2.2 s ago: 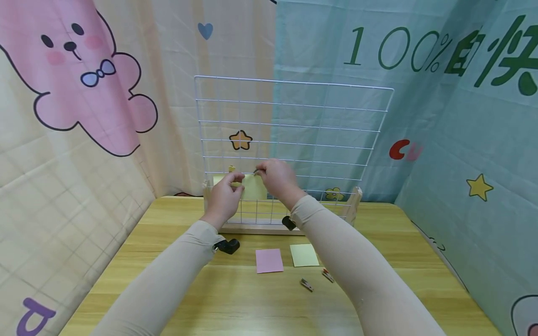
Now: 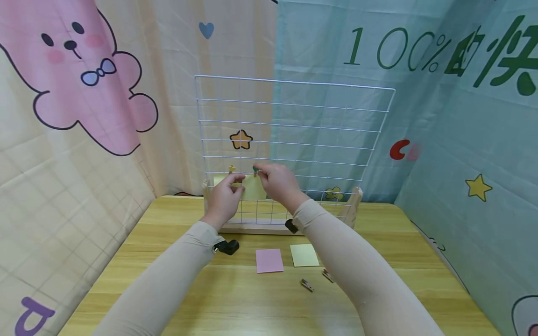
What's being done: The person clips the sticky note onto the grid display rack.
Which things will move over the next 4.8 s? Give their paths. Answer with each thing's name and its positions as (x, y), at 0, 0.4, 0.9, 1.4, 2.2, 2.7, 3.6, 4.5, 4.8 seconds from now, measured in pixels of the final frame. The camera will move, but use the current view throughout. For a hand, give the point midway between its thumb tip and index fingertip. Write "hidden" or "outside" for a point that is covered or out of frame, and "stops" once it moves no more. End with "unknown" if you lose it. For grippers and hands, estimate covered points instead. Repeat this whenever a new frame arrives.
left hand: (243, 182) (243, 183) (243, 183) (243, 184) (240, 194) (237, 204) (240, 222) (244, 236) (246, 240)
right hand: (253, 169) (254, 169) (254, 170) (256, 171) (273, 181) (290, 192) (309, 217) (321, 233) (324, 236)

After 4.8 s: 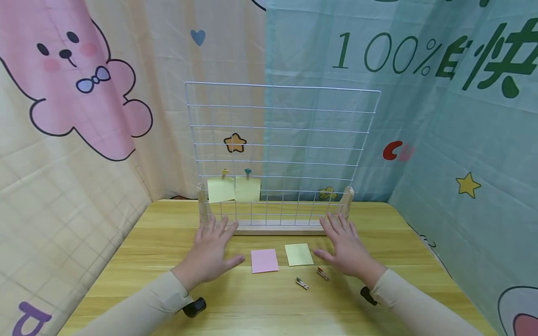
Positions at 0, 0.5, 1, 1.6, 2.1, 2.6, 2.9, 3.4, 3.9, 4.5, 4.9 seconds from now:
wooden clip with red heart: (323, 273) (323, 273) (323, 273) (323, 273) (323, 273) (323, 273) (323, 273) (323, 272) (323, 269) (325, 260) (325, 256)
left hand: (239, 241) (244, 249) (249, 253) (253, 257) (254, 258) (256, 259) (257, 259) (256, 255) (254, 251) (257, 250) (258, 250)
right hand: (317, 236) (319, 242) (319, 249) (316, 264) (317, 271) (318, 276) (319, 276) (320, 278) (320, 275) (319, 267) (320, 263)

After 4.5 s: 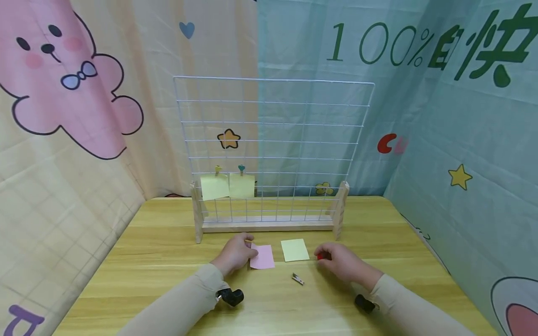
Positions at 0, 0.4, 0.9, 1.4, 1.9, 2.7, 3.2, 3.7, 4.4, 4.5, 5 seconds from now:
pink sticky note: (262, 257) (261, 257) (262, 253) (264, 233) (266, 217) (268, 191) (268, 187) stops
wooden clip with red heart: (321, 257) (321, 252) (320, 253) (319, 250) (311, 237) (288, 189) (279, 175) (274, 173) stops
left hand: (253, 248) (254, 247) (255, 240) (253, 224) (255, 208) (256, 182) (256, 177) stops
right hand: (315, 263) (316, 259) (314, 260) (315, 256) (311, 237) (289, 188) (278, 174) (273, 170) stops

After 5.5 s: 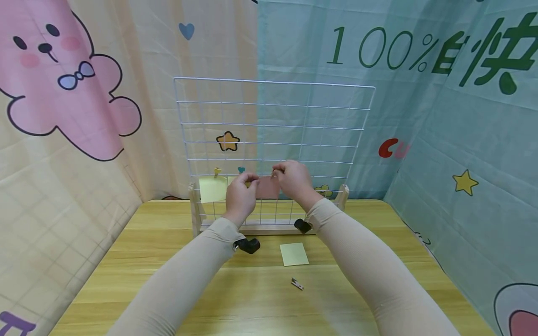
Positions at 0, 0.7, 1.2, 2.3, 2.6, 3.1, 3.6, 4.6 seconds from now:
left hand: (257, 179) (256, 179) (257, 180) (257, 181) (256, 181) (256, 181) (254, 180) (257, 197)
right hand: (271, 170) (270, 170) (270, 171) (268, 172) (268, 172) (268, 172) (268, 173) (288, 194)

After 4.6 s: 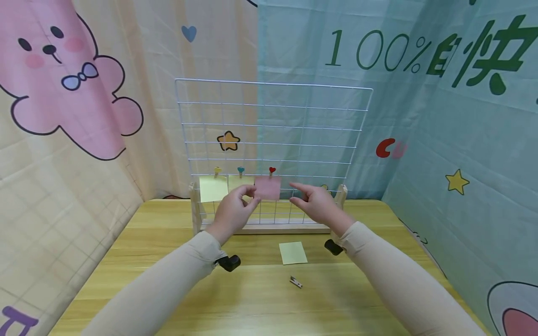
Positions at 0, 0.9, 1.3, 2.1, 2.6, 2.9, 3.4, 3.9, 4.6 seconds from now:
left hand: (257, 195) (259, 215) (258, 223) (253, 234) (256, 243) (260, 245) (270, 245) (280, 245) (284, 251)
right hand: (287, 192) (309, 213) (312, 220) (315, 232) (312, 245) (307, 257) (302, 270) (302, 275) (302, 277)

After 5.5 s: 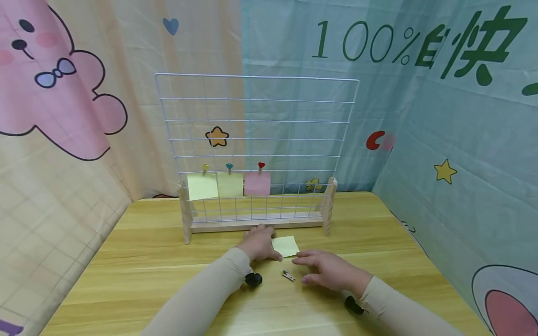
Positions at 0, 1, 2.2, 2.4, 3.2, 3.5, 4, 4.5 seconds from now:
yellow sticky note: (286, 246) (287, 245) (280, 242) (280, 242) (279, 240) (279, 239) (280, 236) (281, 230)
small wooden clip: (288, 275) (288, 275) (290, 274) (292, 274) (295, 271) (298, 264) (300, 257) (300, 239)
left hand: (278, 250) (280, 244) (274, 232) (273, 231) (272, 229) (272, 229) (271, 227) (271, 221)

